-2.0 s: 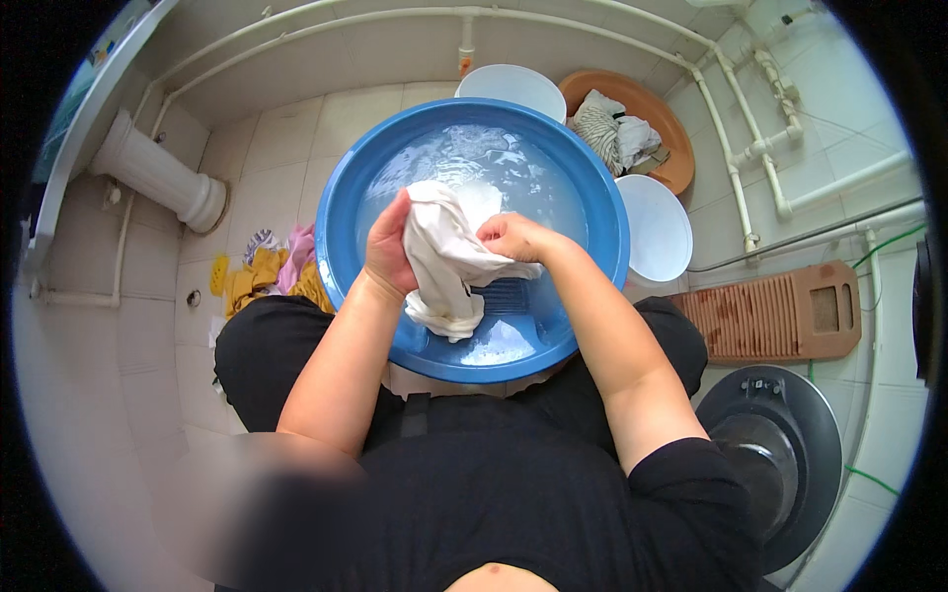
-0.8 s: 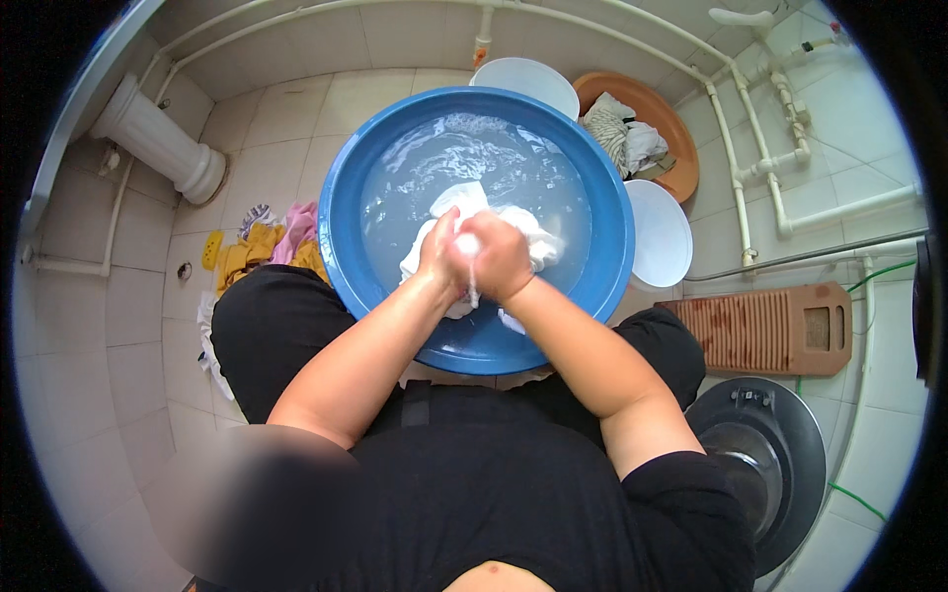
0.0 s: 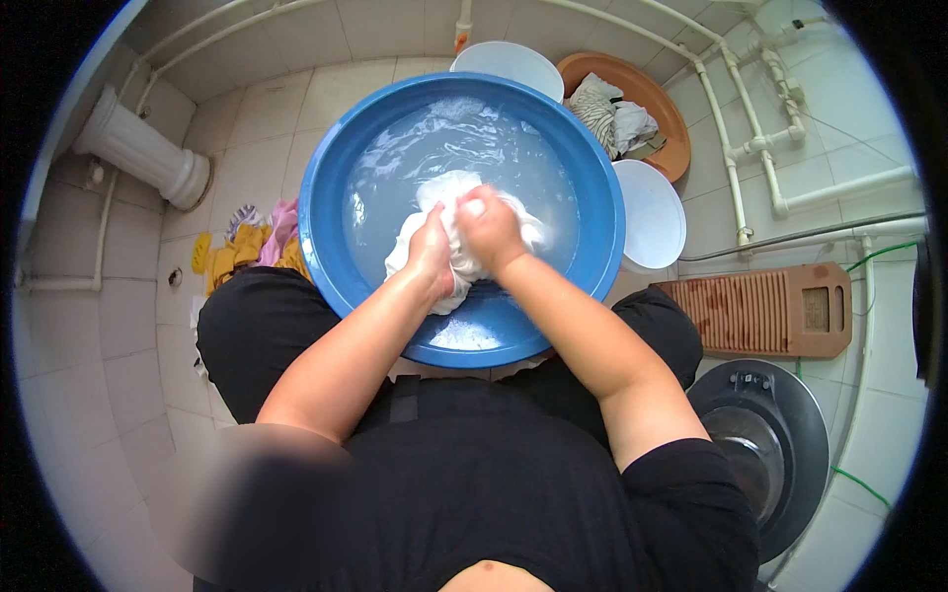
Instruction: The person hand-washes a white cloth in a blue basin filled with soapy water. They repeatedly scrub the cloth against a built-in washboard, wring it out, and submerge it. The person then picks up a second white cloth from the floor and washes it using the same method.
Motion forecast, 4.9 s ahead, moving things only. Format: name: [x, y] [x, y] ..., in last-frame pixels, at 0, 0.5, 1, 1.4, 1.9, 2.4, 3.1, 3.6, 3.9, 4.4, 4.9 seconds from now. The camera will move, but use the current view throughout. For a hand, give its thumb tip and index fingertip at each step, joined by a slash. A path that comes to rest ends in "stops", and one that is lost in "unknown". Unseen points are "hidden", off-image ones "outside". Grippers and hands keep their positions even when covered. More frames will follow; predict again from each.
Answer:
white cloth: [459, 237] [476, 233] [475, 229] [469, 226] [468, 222] [469, 220] [465, 222] [461, 223] [462, 220] [456, 221] [476, 211]
left hand: [442, 204]/[469, 211] [431, 202]/[451, 202] [427, 200]/[442, 195] [426, 196]/[440, 189] [408, 196]/[432, 199] [431, 198]/[440, 213] [498, 232]/[504, 227] [430, 210]/[431, 188] [420, 198]/[428, 183] [416, 187]/[436, 178] [423, 200]/[449, 198]
right hand: [459, 209]/[463, 207] [553, 163]/[530, 165] [560, 187]/[547, 192] [500, 173]/[491, 181] [398, 270]/[393, 243] [421, 242]/[427, 244] [515, 162]/[506, 179] [537, 165]/[510, 170] [550, 183]/[533, 187] [478, 170]/[479, 172] [412, 248]/[431, 244]

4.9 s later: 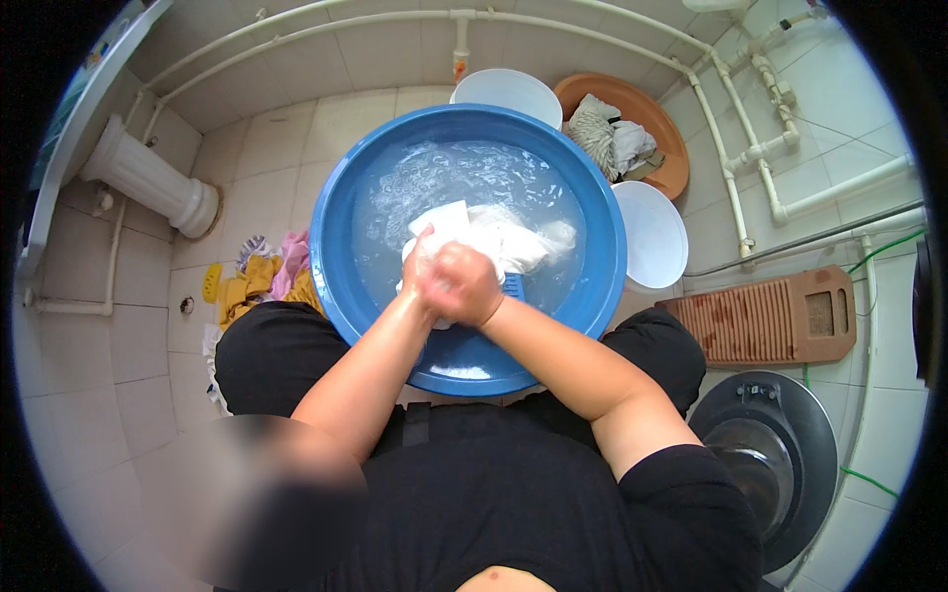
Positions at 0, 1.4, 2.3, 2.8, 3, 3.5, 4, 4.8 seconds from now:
white cloth: [480, 243] [421, 247] [438, 245] [427, 259] [422, 250] [426, 244] [447, 239] [463, 259]
left hand: [429, 233]/[454, 230] [401, 242]/[407, 236] [378, 216]/[389, 215] [375, 212]/[393, 211] [381, 223]/[362, 227] [378, 214]/[387, 215] [381, 219]/[399, 222] [446, 270]/[423, 246]
right hand: [420, 282]/[438, 277] [416, 207]/[432, 184] [374, 238]/[385, 231] [400, 187]/[416, 192] [412, 209]/[432, 192] [370, 282]/[374, 261] [382, 246]/[396, 244] [486, 271]/[491, 264]

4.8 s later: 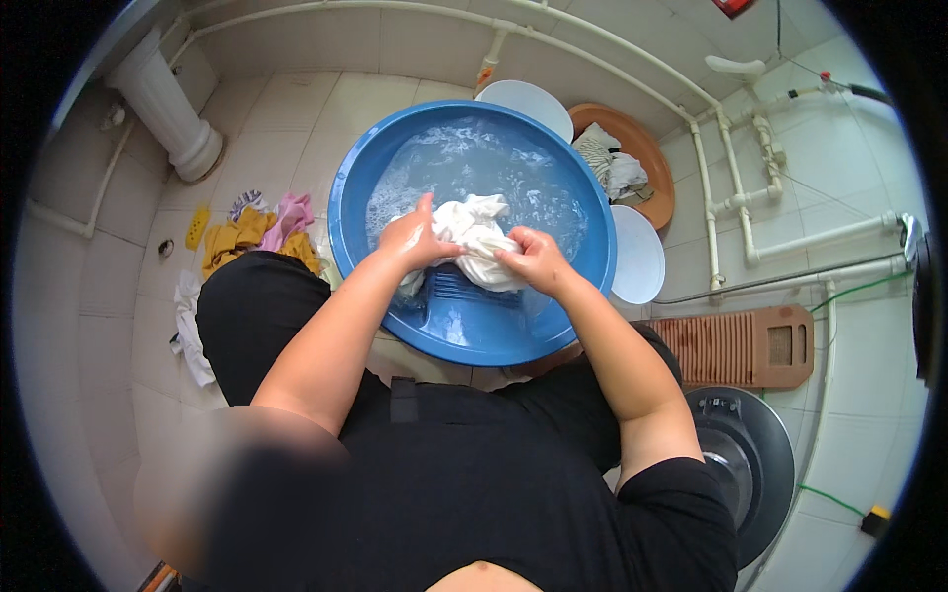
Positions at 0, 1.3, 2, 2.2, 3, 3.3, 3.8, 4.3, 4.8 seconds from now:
left hand: [456, 248]/[437, 223] [438, 285]/[433, 243] [445, 304]/[437, 253] [447, 301]/[439, 250] [454, 304]/[440, 254] [452, 303]/[440, 254] [424, 271]/[415, 234] [358, 238]/[323, 211] [361, 240]/[325, 210]
right hand: [498, 253]/[501, 249] [552, 257]/[552, 255] [584, 252]/[612, 240] [584, 250]/[613, 238] [588, 253]/[616, 240] stops

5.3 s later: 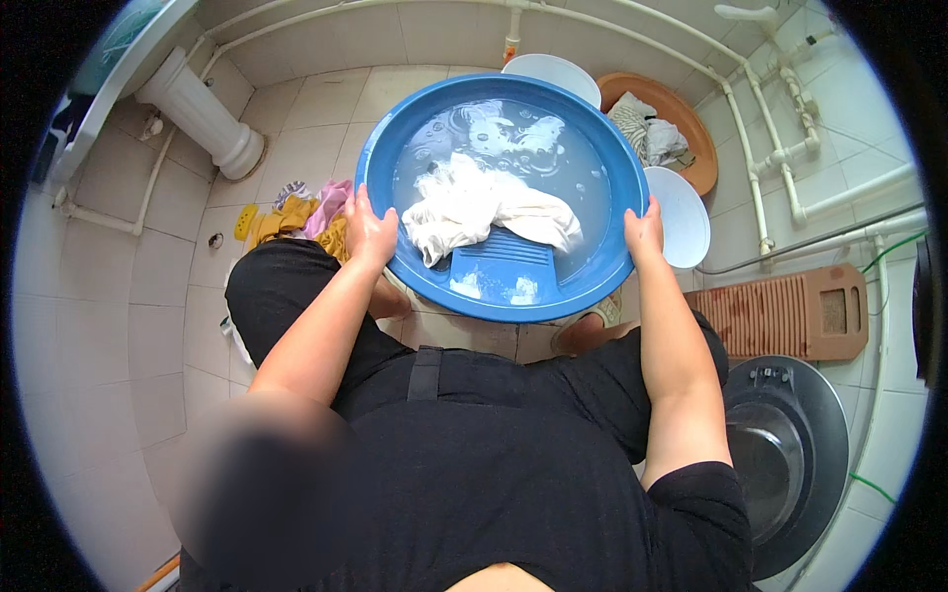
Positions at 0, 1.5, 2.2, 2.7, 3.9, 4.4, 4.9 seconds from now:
blue basin with built-in washboard: [502, 197] [506, 192] [445, 125] [418, 87] [405, 82] stops
white bucket with red label: [680, 219] [680, 219] [680, 219] [669, 228] [660, 225] [541, 215] [507, 247]
pinkish-brown plastic stool: hidden [493, 281] [469, 222] [436, 178] stops
left hand: [391, 211]/[359, 186] [403, 219]/[373, 209] [402, 184]/[402, 188] [387, 144]/[393, 150] [383, 133]/[390, 138] [388, 133]/[396, 140] [374, 124]/[380, 138]
right hand: [630, 211]/[652, 198] [634, 225]/[648, 219] [531, 188]/[551, 181] [646, 210]/[642, 207] [628, 238]/[634, 236] [520, 263]/[520, 265] [515, 235]/[516, 235]

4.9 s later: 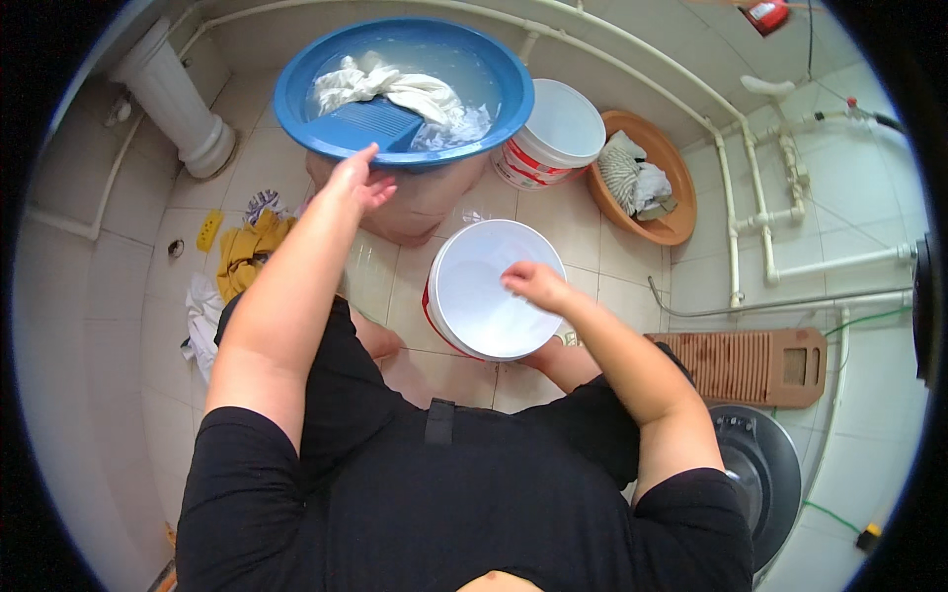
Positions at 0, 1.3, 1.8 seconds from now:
blue basin with built-in washboard: [403, 93] [394, 120] [405, 140]
left hand: [370, 144]/[373, 159] [301, 140]/[298, 146] [289, 127]/[286, 135]
right hand: [505, 283]/[505, 281] [490, 55]/[505, 57] [535, 94]/[546, 102]

